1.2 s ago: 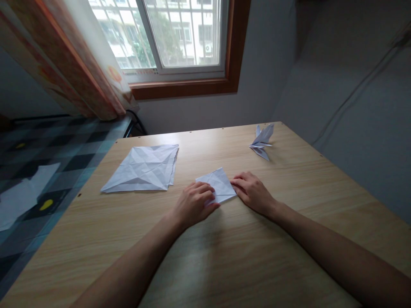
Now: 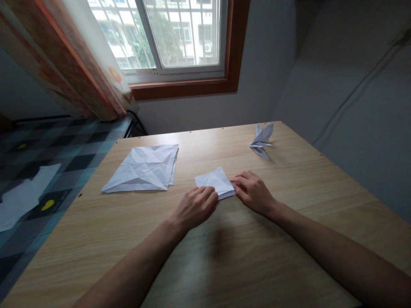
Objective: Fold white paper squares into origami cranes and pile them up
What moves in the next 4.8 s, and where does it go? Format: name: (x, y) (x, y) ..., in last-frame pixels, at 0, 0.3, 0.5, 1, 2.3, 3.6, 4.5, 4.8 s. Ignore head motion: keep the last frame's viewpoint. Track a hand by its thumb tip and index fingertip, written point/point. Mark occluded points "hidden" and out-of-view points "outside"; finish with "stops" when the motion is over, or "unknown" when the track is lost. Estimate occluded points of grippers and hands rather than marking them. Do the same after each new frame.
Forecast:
partly folded white paper crane: (217, 184) (220, 185) (221, 187) (218, 189) (220, 187) (217, 189) (227, 179) (223, 181)
left hand: (216, 198)/(214, 202) (218, 200)/(215, 199) (219, 201)/(219, 200) (209, 194)/(210, 200) (211, 191)/(217, 174) (204, 179)/(203, 173) (221, 203)/(217, 205) (217, 198)/(222, 194)
right hand: (234, 186)/(230, 185) (231, 189)/(231, 192) (224, 197)/(219, 198) (224, 200)/(217, 201) (235, 211)/(222, 206) (223, 223)/(213, 211) (234, 188)/(233, 195) (228, 184)/(219, 181)

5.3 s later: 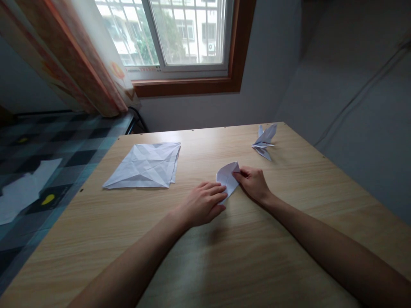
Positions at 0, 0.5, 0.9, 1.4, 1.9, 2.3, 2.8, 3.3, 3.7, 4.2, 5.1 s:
partly folded white paper crane: (227, 180) (226, 194) (226, 195) (225, 196) (224, 195) (224, 193) (223, 191) (222, 190) (223, 197) (224, 202) (228, 201)
left hand: (225, 207)/(229, 198) (214, 187)/(215, 187) (212, 190)/(217, 192) (233, 215)/(219, 193) (232, 220)/(219, 188) (227, 216)/(218, 186) (222, 203)/(220, 193) (207, 192)/(218, 184) (208, 197)/(223, 192) (218, 191)/(213, 198) (218, 194)/(214, 191)
right hand: (234, 174)/(236, 181) (230, 182)/(231, 188) (234, 185)/(229, 187) (229, 210)/(224, 189) (225, 220)/(224, 195) (230, 217)/(227, 215) (231, 203)/(225, 191) (236, 196)/(232, 199) (238, 193)/(235, 197) (234, 198)/(236, 199) (232, 192)/(236, 195)

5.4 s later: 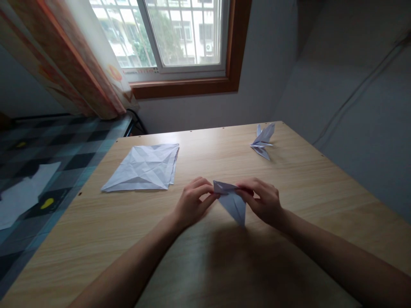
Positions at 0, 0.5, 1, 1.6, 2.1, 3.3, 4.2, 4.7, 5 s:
partly folded white paper crane: (231, 199) (223, 191) (220, 189) (220, 189) (220, 188) (222, 194) (221, 194) (225, 195) (224, 196)
left hand: (217, 193)/(219, 195) (209, 189)/(213, 191) (213, 191)/(212, 192) (211, 190)/(208, 184) (216, 199)/(213, 197) (224, 209)/(217, 205) (213, 202)/(221, 199) (220, 210)/(225, 200) (219, 208)/(223, 200)
right hand: (240, 191)/(237, 189) (236, 188)/(233, 193) (228, 186)/(231, 189) (230, 183)/(229, 184) (234, 185)/(230, 189) (226, 204)/(230, 206) (230, 201)/(229, 205) (228, 188)/(223, 184) (232, 190)/(226, 192)

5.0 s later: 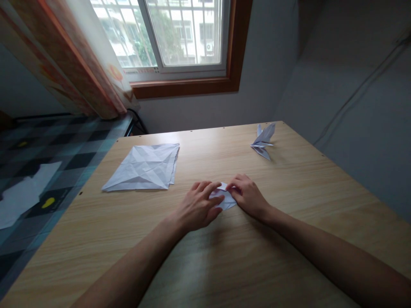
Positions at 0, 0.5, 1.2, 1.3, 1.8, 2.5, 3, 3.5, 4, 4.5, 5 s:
partly folded white paper crane: (225, 196) (225, 195) (229, 198) (228, 198) (227, 196) (220, 190) (216, 187) (218, 190) (219, 190) stops
left hand: (220, 208)/(223, 200) (218, 204)/(224, 201) (219, 202)/(226, 196) (219, 201)/(226, 193) (220, 203)/(223, 200) (223, 200)/(213, 173) (215, 191)/(213, 184) (218, 201)/(215, 203) (216, 195)/(212, 196) (214, 200)/(221, 197) (217, 199)/(222, 198)
right hand: (232, 190)/(227, 192) (226, 193)/(223, 187) (229, 187)/(228, 182) (230, 189)/(229, 185) (229, 194)/(229, 186) (225, 195)/(224, 195) (223, 191)/(220, 195) (225, 201)/(226, 205) (226, 193)/(227, 196) (232, 200)/(232, 204) (226, 185)/(222, 180)

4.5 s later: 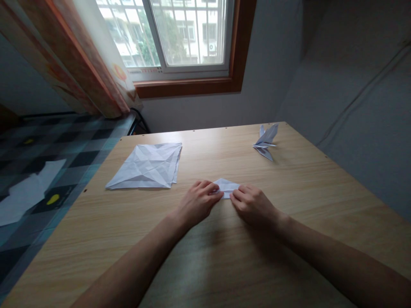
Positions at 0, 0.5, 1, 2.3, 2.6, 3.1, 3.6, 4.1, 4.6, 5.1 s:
partly folded white paper crane: (225, 189) (225, 188) (225, 191) (219, 183) (220, 185) (220, 184) (222, 184) (216, 183) (219, 185) (219, 186)
left hand: (217, 199)/(224, 197) (220, 199)/(225, 197) (220, 200)/(224, 197) (218, 184)/(216, 185) (219, 184)/(216, 189) (217, 182)/(208, 179) (220, 185)/(214, 191) (218, 184)/(216, 185) (223, 188)/(218, 187) (222, 186)/(219, 188)
right hand: (234, 200)/(234, 204) (229, 185)/(225, 180) (232, 190)/(227, 193) (221, 184)/(224, 183) (222, 184)/(226, 190) (222, 184)/(226, 189) (223, 186)/(220, 185) (219, 191)/(218, 183) (217, 199)/(229, 190) (221, 191)/(228, 187)

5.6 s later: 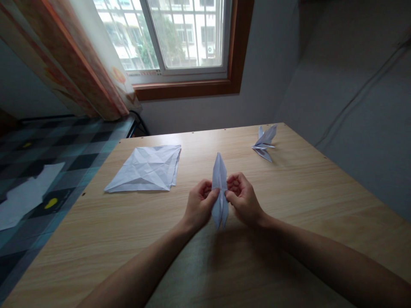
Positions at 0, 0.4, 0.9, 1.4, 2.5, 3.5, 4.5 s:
partly folded white paper crane: (220, 190) (220, 188) (223, 185) (227, 171) (241, 173) (241, 172) (224, 193)
left hand: (221, 190)/(218, 192) (220, 188)/(219, 190) (222, 190)/(217, 185) (226, 196)/(213, 183) (220, 191)/(219, 192) (218, 189)/(212, 187) (221, 193)/(214, 189)
right hand: (225, 193)/(228, 185) (220, 191)/(228, 183) (223, 184)/(225, 182) (226, 181)/(233, 177) (226, 189)/(227, 183) (236, 175)/(237, 166) (218, 197)/(219, 188)

